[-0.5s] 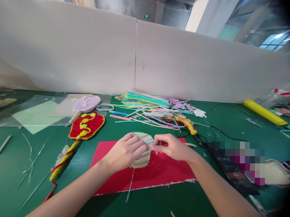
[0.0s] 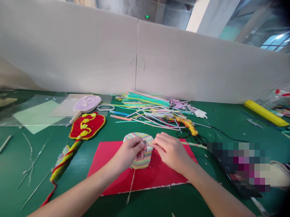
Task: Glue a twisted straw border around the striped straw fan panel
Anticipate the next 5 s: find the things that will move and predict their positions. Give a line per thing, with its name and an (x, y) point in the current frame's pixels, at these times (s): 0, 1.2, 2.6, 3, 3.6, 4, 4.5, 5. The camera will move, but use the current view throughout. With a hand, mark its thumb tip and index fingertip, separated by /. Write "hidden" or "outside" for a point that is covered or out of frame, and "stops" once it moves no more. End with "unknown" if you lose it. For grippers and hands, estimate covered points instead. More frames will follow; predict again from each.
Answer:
striped pastel fan panel: (139, 151) (140, 150) (141, 148) (132, 146) (131, 145) (132, 144) stops
twisted pastel straw strip: (184, 143) (187, 140) (175, 149) (166, 155) (162, 158) (168, 160) (166, 160) (164, 157)
left hand: (144, 142)/(144, 152) (140, 148)/(141, 158) (133, 138)/(128, 138) (126, 135)/(119, 135) (124, 136)/(117, 137) (121, 141)/(120, 130) (132, 154)/(136, 154) (135, 159)/(137, 157)
right hand: (153, 143)/(154, 150) (157, 147)/(155, 150) (164, 147)/(162, 150) (163, 152)/(159, 153) (158, 161)/(152, 158) (156, 160)/(152, 159) (154, 160)/(149, 159) (151, 159)/(148, 155)

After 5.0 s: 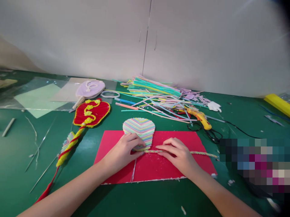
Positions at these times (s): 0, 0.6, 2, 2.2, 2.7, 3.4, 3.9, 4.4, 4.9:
twisted pastel straw strip: (179, 152) (179, 145) (176, 148) (176, 148) (171, 155) stops
yellow hot glue gun: (200, 117) (200, 117) (200, 117) (198, 116) (222, 106) (178, 139) (179, 141) (176, 141) (175, 141)
left hand: (143, 150)/(145, 148) (141, 150)/(144, 149) (139, 149)/(143, 149) (139, 149)/(144, 149) (127, 151)/(141, 146) (132, 146)/(144, 143) (138, 138)/(143, 134) stops
right hand: (161, 152)/(156, 147) (151, 149)/(150, 148) (191, 117)/(188, 116) (200, 117)/(203, 121) (218, 112)/(223, 113) (170, 149)/(179, 142) (174, 151)/(180, 148) (173, 151)/(176, 147) (173, 152)/(176, 146)

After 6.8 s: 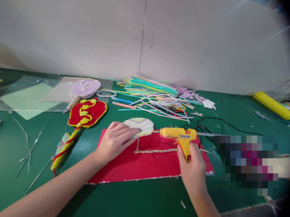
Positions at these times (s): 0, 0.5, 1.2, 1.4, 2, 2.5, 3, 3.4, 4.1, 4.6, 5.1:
striped pastel fan panel: (139, 127) (139, 127) (140, 127) (138, 131) (137, 135) stops
twisted pastel straw strip: (171, 150) (171, 150) (171, 150) (171, 150) (177, 153) (168, 158) (166, 150) (166, 149) (165, 148) (167, 145) (167, 140)
yellow hot glue gun: (181, 137) (182, 136) (181, 136) (194, 132) (197, 132) stops
left hand: (136, 136)/(140, 132) (136, 136)/(140, 133) (134, 137)/(140, 134) (133, 142)/(140, 138) (127, 152)/(137, 150) (135, 142)/(139, 144) (135, 147)/(139, 149) (136, 154)/(139, 152) (136, 151)/(140, 153) stops
right hand: (180, 148)/(182, 143) (181, 147)/(182, 142) (179, 146)/(183, 139) (185, 141)/(194, 137) (161, 157)/(160, 154) (163, 159)/(154, 160) (156, 155)/(155, 157) (155, 154)/(154, 157) (154, 153)/(152, 155) (152, 150)/(151, 152) (151, 149)/(149, 148)

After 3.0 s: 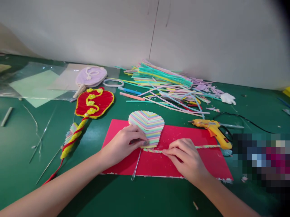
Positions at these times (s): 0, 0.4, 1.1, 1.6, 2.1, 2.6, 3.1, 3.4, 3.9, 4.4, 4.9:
twisted pastel straw strip: (183, 149) (183, 149) (183, 148) (184, 144) (184, 139) (184, 138) (187, 138) (187, 138) (186, 142) stops
left hand: (144, 141)/(148, 144) (145, 149)/(149, 147) (146, 146)/(150, 148) (145, 147)/(151, 146) (145, 146)/(150, 146) (146, 147)/(151, 146) (143, 146)/(148, 144) (145, 147)/(149, 145) (146, 146)/(149, 145) (138, 135)/(142, 136) (143, 142)/(145, 144)
right hand: (167, 151)/(165, 154) (166, 150)/(165, 153) (165, 150)/(163, 151) (163, 146)/(162, 148) (161, 145)/(159, 144) (160, 145)/(158, 142) (160, 146)/(158, 142) (160, 147)/(158, 142) (151, 148)/(150, 146) stops

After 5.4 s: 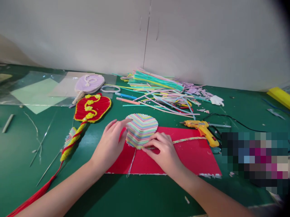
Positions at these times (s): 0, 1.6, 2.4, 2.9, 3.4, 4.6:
twisted pastel straw strip: (175, 142) (176, 144) (174, 145) (175, 144) (176, 140) (167, 125)
yellow hot glue gun: (203, 129) hidden (202, 111) stops
left hand: (128, 131)/(133, 128) (141, 146)/(147, 147) (140, 145)/(146, 147) (141, 145)/(147, 146) (141, 145)/(149, 145) (143, 145)/(150, 148)

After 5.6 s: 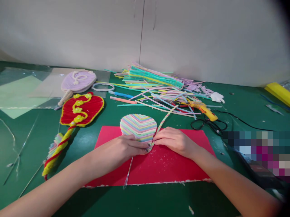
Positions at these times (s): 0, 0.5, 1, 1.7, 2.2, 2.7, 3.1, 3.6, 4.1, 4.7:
left hand: (137, 150)/(152, 156) (137, 151)/(153, 156) (137, 152)/(151, 156) (136, 151)/(149, 156) (136, 152)/(150, 156) (136, 151)/(150, 156) (139, 151)/(146, 150) stops
right hand: (162, 143)/(154, 146) (160, 142)/(153, 145) (153, 149)/(152, 145) (156, 146)/(151, 147) (155, 146)/(151, 147) (155, 148)/(151, 147) (151, 152)/(149, 147) (152, 152)/(150, 145) (157, 148)/(151, 141) (154, 154)/(148, 147)

